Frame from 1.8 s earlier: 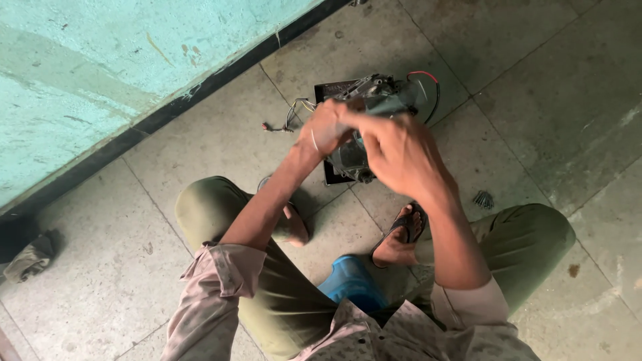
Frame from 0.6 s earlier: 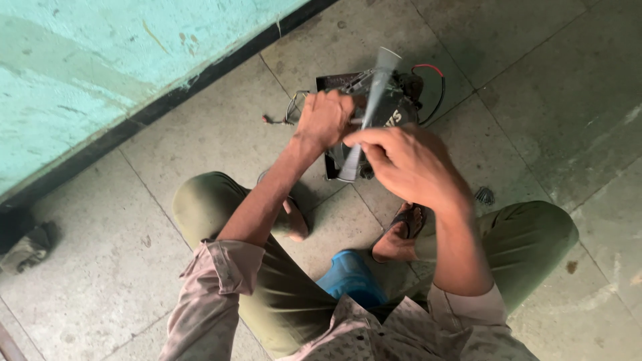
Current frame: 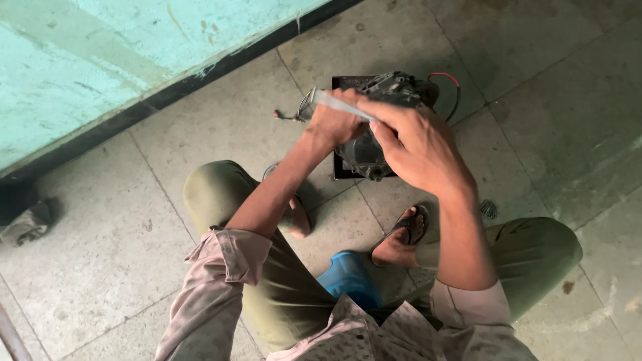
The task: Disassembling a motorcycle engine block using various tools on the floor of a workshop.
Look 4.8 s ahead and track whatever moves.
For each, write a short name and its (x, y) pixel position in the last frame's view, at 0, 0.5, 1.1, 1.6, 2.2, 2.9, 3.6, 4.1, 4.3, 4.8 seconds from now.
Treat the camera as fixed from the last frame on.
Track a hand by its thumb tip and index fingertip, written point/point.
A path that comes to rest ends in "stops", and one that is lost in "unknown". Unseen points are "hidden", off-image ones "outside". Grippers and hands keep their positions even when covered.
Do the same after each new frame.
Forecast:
steel T-handle socket wrench: (369, 117) (390, 116) (386, 109) (388, 116) (392, 108) (405, 107) (384, 102) (337, 45) (308, 47) (304, 46)
left hand: (366, 123)/(359, 106) (366, 116)/(363, 107) (374, 116)/(366, 104) (370, 122)/(365, 110) (381, 118)/(365, 103) (377, 119)/(371, 110) (369, 118)/(366, 107) (360, 64)/(337, 65) (336, 46)/(312, 53) (329, 39)/(307, 49)
right hand: (377, 118)/(367, 97) (404, 119)/(395, 112) (410, 100)/(404, 85) (389, 124)/(392, 81) (412, 114)/(420, 83) (442, 134)/(422, 103) (416, 151)/(398, 144) (330, 135)/(326, 126) (325, 132)/(328, 133) (325, 121)/(322, 115)

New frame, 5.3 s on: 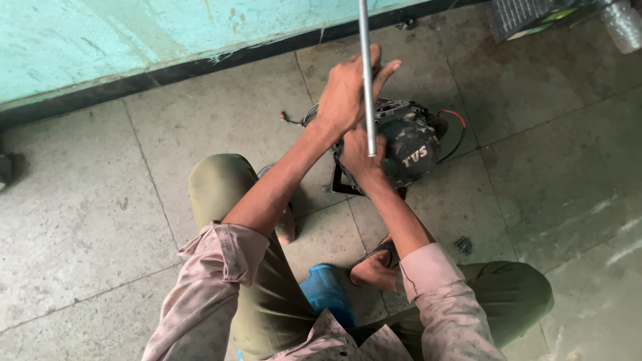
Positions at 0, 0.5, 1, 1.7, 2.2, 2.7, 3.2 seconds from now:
steel T-handle socket wrench: (367, 74) (369, 79) (370, 82) (375, 93) stops
left hand: (397, 66)/(371, 68) (401, 69)/(373, 71) (399, 73)/(375, 72) (396, 76)/(383, 61) stops
right hand: (352, 144)/(347, 128) (357, 134)/(354, 138) (351, 130)/(350, 123) (346, 127)/(347, 120) (350, 129)/(351, 131) (349, 132)/(348, 131) (349, 127)/(350, 119)

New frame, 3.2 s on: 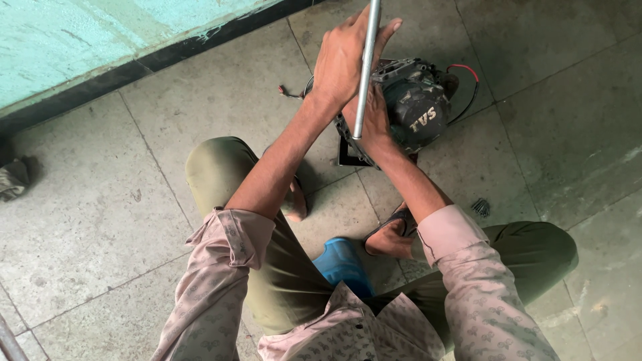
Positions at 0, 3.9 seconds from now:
right hand: (346, 96)/(347, 86) (466, 201)/(468, 202)

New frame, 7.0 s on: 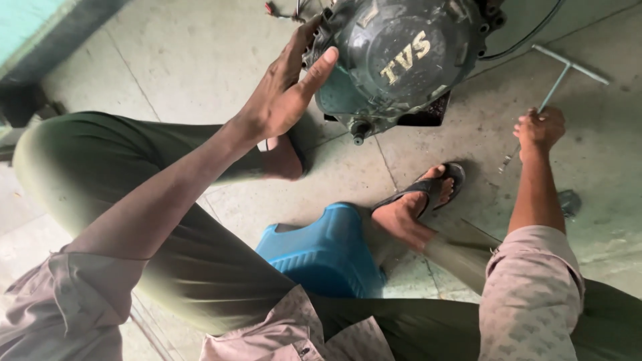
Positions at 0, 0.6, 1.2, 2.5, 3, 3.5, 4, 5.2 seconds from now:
steel T-handle socket wrench: (554, 88) (429, 134) stops
black TVS engine block: (399, 58) (399, 58) (399, 58) (377, 50) (406, 43) (392, 49) (390, 46) (382, 49)
left hand: (330, 58)/(312, 17) (329, 77)/(294, 31) (330, 103)/(330, 102) (348, 93)/(329, 100) (356, 62)/(345, 36) (354, 61)/(318, 55) (354, 42)/(331, 58) (339, 40)/(314, 61)
right hand: (529, 109)/(530, 113) (450, 122)/(482, 33) (408, 122)/(337, 63) (413, 119)/(347, 55) (422, 124)/(501, 69) (369, 117)/outside (358, 83)/outside (415, 100)/(338, 47)

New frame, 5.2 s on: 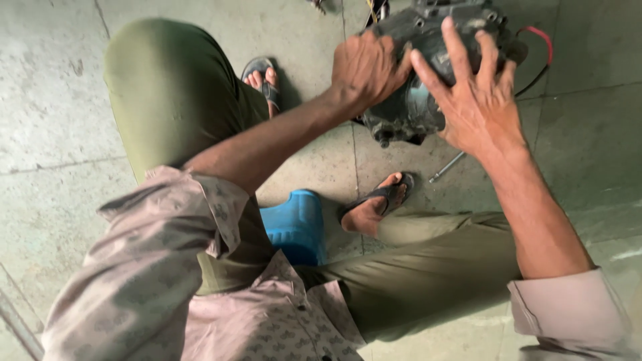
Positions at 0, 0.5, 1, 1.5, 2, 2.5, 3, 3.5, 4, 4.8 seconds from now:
steel T-handle socket wrench: (451, 163) (451, 163) (451, 163) (467, 144) (474, 144) (532, 183) (399, 195) (375, 199) (385, 202) (388, 194)
black TVS engine block: (426, 72) (425, 73) (436, 70) (438, 84) (433, 80) (431, 80) (417, 72) (413, 70) stops
left hand: (413, 50)/(382, 57) (403, 60)/(401, 54) (385, 63)/(397, 51) (389, 66)/(396, 53) (401, 57)/(365, 71) (407, 45)/(382, 48) (401, 34)/(382, 41) (395, 37)/(385, 38) (391, 40)/(384, 39) (386, 43)/(376, 49)
right hand: (441, 124)/(415, 57) (447, 122)/(420, 62) (445, 131)/(494, 57) (439, 162)/(446, 165) (451, 161)/(455, 158) (466, 206)/(464, 205) (369, 219)/(370, 211) (354, 217)/(360, 210) (356, 216)/(360, 209) (361, 213)/(362, 211)

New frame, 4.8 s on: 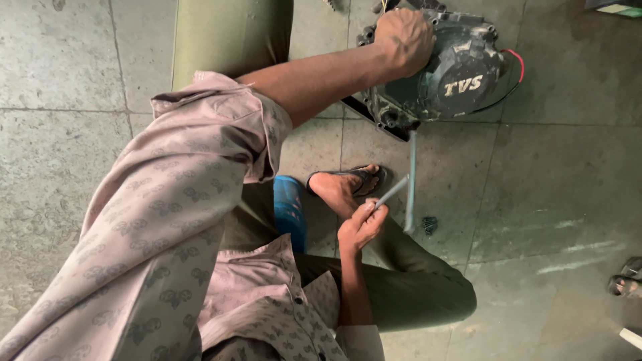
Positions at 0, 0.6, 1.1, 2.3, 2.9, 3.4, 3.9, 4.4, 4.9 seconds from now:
steel T-handle socket wrench: (397, 188) (394, 196) (432, 151) (480, 177) stops
black TVS engine block: (436, 70) (430, 85) (361, 29) (438, 67) (457, 80) (447, 76) (457, 76) (442, 76) (430, 89)
left hand: (418, 45)/(406, 49) (430, 51)/(400, 56) (323, 15)/outside (375, 138)/(379, 125) (410, 118)/(425, 29) (440, 81)/(431, 26) (452, 86)/(439, 38) (409, 52)/(380, 16) (365, 71)/(354, 91)
right hand: (370, 203)/(368, 202) (380, 198)/(376, 196) (397, 153)/(395, 154) (454, 142)/(457, 140) (446, 109)/(460, 122) (453, 79)/(451, 114) (475, 94)/(447, 109) (480, 121)/(470, 118) (478, 127)/(472, 120)

